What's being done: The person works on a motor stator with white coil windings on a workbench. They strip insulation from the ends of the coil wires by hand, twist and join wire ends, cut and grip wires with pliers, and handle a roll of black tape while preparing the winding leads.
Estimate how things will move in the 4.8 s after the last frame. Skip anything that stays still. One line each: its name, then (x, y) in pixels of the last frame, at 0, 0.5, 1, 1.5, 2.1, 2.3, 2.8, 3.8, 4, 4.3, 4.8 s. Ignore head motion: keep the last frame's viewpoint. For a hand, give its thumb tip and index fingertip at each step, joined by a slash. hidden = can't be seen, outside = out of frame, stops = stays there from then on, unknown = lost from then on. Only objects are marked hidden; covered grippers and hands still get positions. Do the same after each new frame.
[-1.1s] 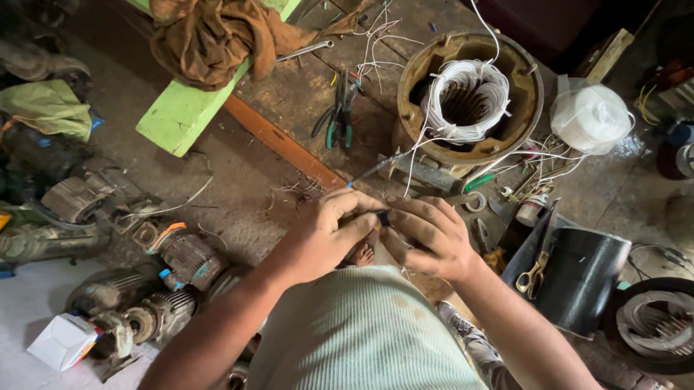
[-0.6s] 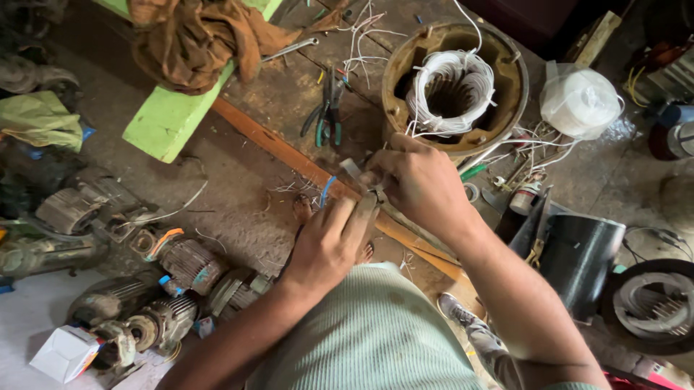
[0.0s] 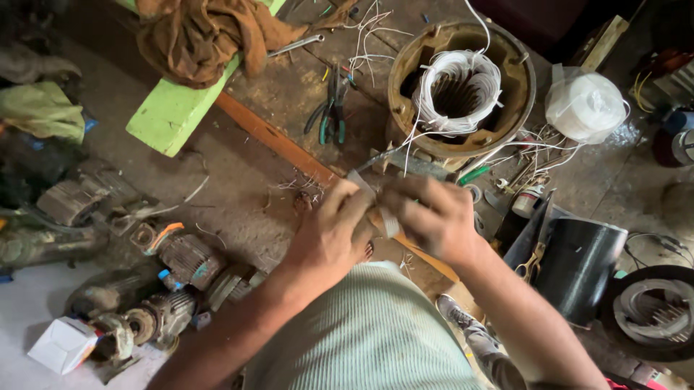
white lead wires with black taped joints: (375, 197) (385, 192) (370, 203) (368, 200) (373, 201) (369, 192) (370, 198) (363, 183) (360, 180) (367, 182) (371, 189)
translucent tape backing strip: (382, 217) (381, 185) (379, 224) (373, 181) (379, 229) hidden hidden hidden hidden hidden hidden
left hand: (367, 225)/(371, 197) (368, 228)/(377, 196) (367, 215)/(367, 197) (359, 209)/(357, 187) (374, 207)/(366, 200) (366, 201)/(366, 197) (357, 206)/(356, 192) (351, 202)/(354, 189) (361, 205)/(353, 182) (359, 200)/(362, 184) (358, 201)/(356, 191)
right hand: (389, 205)/(380, 193) (388, 178)/(389, 167) (391, 224)/(394, 204) (376, 179)/(379, 168) (381, 233)/(390, 239) (405, 261)/(401, 254) (386, 205)/(380, 202) (375, 185)/(370, 173) (375, 186)/(357, 165) (377, 186)/(371, 167) (389, 190)/(381, 179)

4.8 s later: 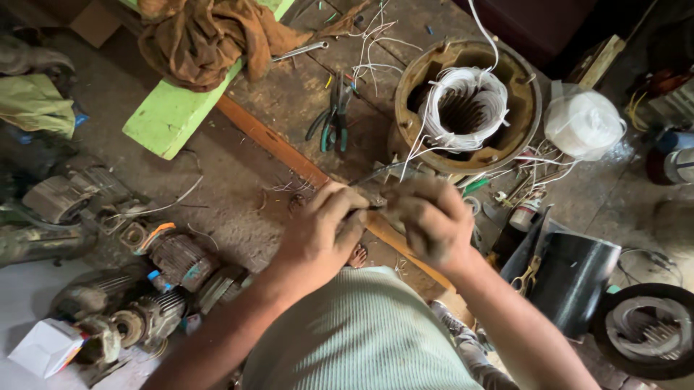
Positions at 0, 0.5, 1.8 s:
left hand: (362, 217)/(361, 206) (375, 225)/(374, 215) (360, 205)/(367, 204)
right hand: (394, 207)/(387, 196) (391, 212)/(386, 191) (376, 215)/(377, 211)

